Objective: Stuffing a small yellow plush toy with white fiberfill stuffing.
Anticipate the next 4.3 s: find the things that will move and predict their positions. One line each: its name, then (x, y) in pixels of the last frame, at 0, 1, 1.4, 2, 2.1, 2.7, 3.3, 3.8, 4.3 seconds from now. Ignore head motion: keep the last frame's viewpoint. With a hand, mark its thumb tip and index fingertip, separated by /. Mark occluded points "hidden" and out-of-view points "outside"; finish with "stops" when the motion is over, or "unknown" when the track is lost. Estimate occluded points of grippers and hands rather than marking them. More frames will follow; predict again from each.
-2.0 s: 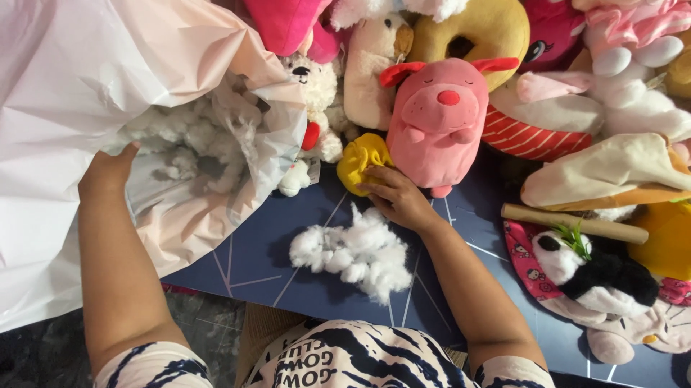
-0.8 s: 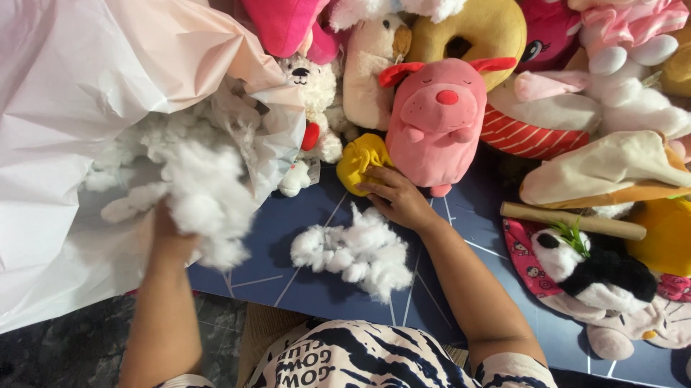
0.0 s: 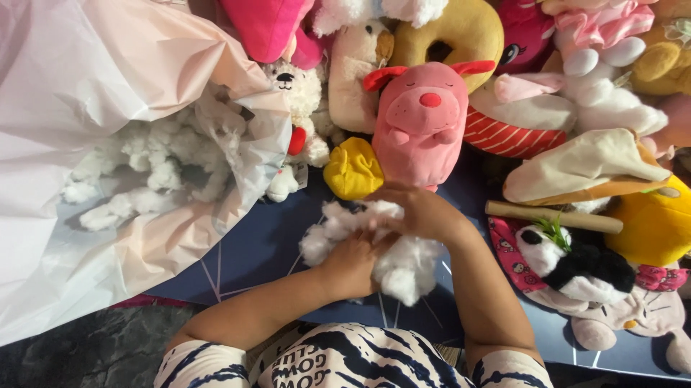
small yellow plush toy: (353, 169) (349, 168) (350, 177) (352, 182) (357, 188) stops
large clump of white fiberfill: (389, 253) (373, 237) stops
tuft of white fiberfill: hidden hidden (410, 187) (420, 169) (429, 170) (395, 179) (362, 188) (365, 187) hidden
left hand: (387, 283)/(402, 231) (345, 179)/(342, 167) (341, 174)/(335, 174) (338, 181)/(356, 173) (347, 185)/(363, 177) (346, 186)/(361, 166) (348, 191)/(361, 166) (355, 196)/(370, 173) (348, 195)/(362, 166)
right hand: (370, 223)/(369, 196) (407, 220)/(377, 200) (398, 199)/(394, 169) (422, 169)/(428, 158) (431, 168)/(448, 161) (363, 199)/(353, 193) (365, 195)/(372, 191) (359, 195)/(373, 201) (366, 198)/(354, 185)

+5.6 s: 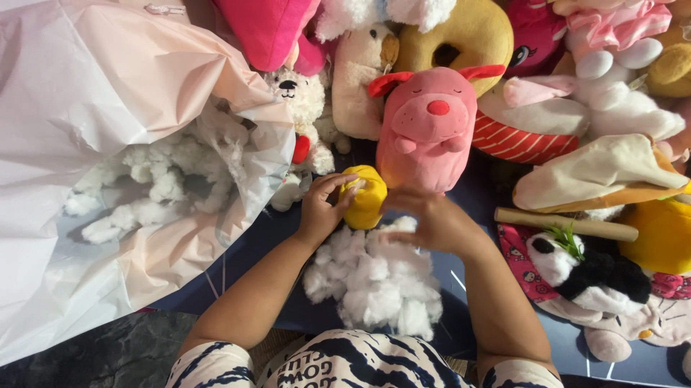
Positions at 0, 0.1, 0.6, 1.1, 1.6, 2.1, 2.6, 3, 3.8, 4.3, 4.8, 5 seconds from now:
small yellow plush toy: (364, 196) (363, 197) (364, 197) (365, 197) (365, 199) (366, 212) (370, 195) (367, 207) (371, 204) (368, 202) stops
large clump of white fiberfill: (375, 278) (375, 278) (375, 278) (375, 278) (393, 267) (382, 280) stops
tuft of white fiberfill: hidden hidden hidden (395, 242) (411, 204) (381, 182) (369, 212) (359, 190) (364, 203) (359, 196) hidden hidden
left hand: (353, 189)/(356, 172) (349, 188)/(355, 172) (345, 190)/(355, 183) (359, 194)/(362, 174) (352, 197)/(363, 172) (355, 201)/(362, 179) (359, 214)/(380, 190) (359, 199)/(359, 180) (358, 216)/(378, 190) (353, 206)/(367, 175) stops
right hand: (380, 239)/(378, 207) (385, 279)/(371, 232) (398, 247)/(374, 238) (399, 258)/(380, 232) (419, 209)/(409, 193) (389, 198)/(398, 183) (369, 217)/(369, 214) (372, 207)/(378, 186) (367, 217)/(370, 218) (370, 199)/(361, 197) (365, 207)/(365, 199) (358, 217)/(357, 209)

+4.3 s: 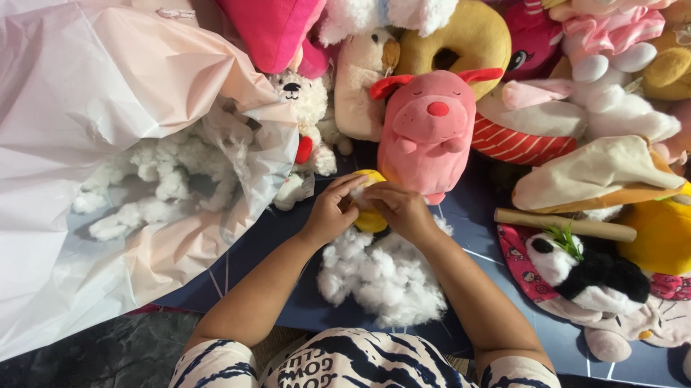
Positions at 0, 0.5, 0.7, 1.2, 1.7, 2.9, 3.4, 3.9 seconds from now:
tuft of white fiberfill: hidden hidden hidden hidden hidden (398, 218) (416, 181) (383, 196)
left hand: (354, 205)/(368, 175) (353, 210)/(368, 176) (351, 207)/(364, 173) (351, 206)/(366, 172) (355, 201)/(364, 172) (349, 190)/(355, 168) (338, 197)/(359, 176) (364, 196)/(368, 192)
right hand: (370, 198)/(362, 196) (365, 206)/(365, 198) (358, 215)/(357, 208) (365, 213)/(369, 196) (363, 221)/(362, 206) (398, 231)/(389, 202) (408, 189)/(422, 163) (387, 184)/(375, 178)

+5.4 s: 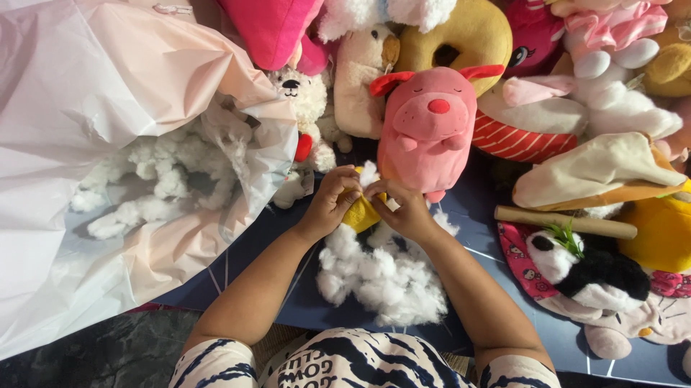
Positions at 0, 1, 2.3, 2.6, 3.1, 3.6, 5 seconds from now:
left hand: (359, 191)/(361, 189) (368, 203)/(367, 204) (374, 215)/(349, 217) (369, 209)/(354, 204) (369, 205)/(358, 203) (374, 214)/(372, 210) (349, 193)/(348, 194)
right hand: (368, 197)/(364, 193) (348, 224)/(377, 224) (351, 228)/(365, 218) (354, 225)/(364, 207) (353, 217)/(365, 211) (345, 230)/(374, 228) (394, 213)/(379, 199)

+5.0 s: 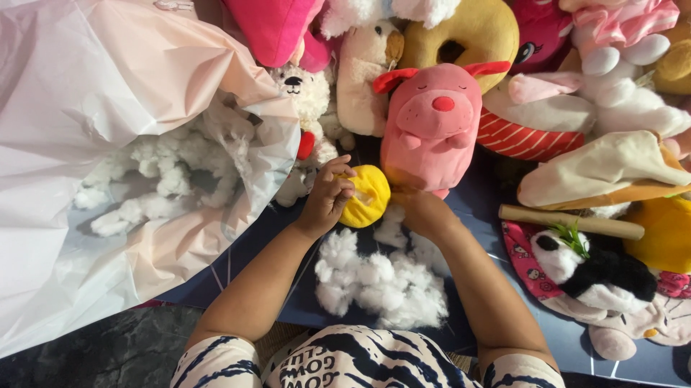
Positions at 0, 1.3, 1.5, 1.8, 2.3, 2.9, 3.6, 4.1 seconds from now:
small yellow plush toy: (363, 195) (364, 199) (367, 207) (362, 205) (358, 206) (355, 208) (354, 208) (360, 212)
tuft of white fiberfill: (393, 223) (387, 210) (392, 201) (361, 196) (360, 197) (355, 198) hidden hidden
left hand: (352, 192)/(351, 193) (355, 188)/(357, 197) (362, 197)/(360, 206) (355, 192)/(356, 193) (349, 180)/(352, 193) (348, 178)/(337, 205) (343, 180)/(341, 202) (365, 200)/(357, 206)
right hand: (397, 211)/(383, 198) (404, 210)/(393, 182) (417, 198)/(405, 172) (371, 220)/(355, 200) (362, 209)/(369, 215) (356, 214)/(361, 211) (346, 222)/(352, 207) (346, 236)/(372, 230)

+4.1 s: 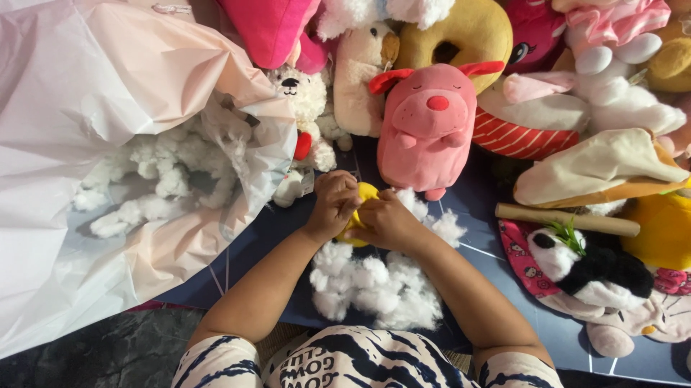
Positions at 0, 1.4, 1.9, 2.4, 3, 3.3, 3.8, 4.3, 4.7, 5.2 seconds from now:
small yellow plush toy: (357, 212) (361, 186) (361, 192) (349, 177) (344, 183) (356, 193) (345, 182) stops
tuft of white fiberfill: hidden hidden (381, 229) (381, 229) (381, 229) (384, 226) (389, 222) (404, 180) (388, 175) (370, 177)
left hand: (362, 200)/(354, 206) (370, 211)/(346, 152) (360, 205)/(347, 164) (342, 171)/(326, 152) (336, 167)/(320, 153) (366, 204)/(344, 153) (350, 183)/(327, 148) (338, 174)/(313, 150) (342, 174)/(317, 155) (341, 175)/(315, 156)
right hand: (343, 236)/(369, 230) (377, 188)/(379, 184) (364, 212)/(391, 218) (361, 204)/(372, 176) (358, 203)/(368, 197) (345, 221)/(368, 220) (386, 236)/(383, 203) (408, 174)/(412, 152) (410, 178)/(390, 165) (367, 192)/(366, 189)

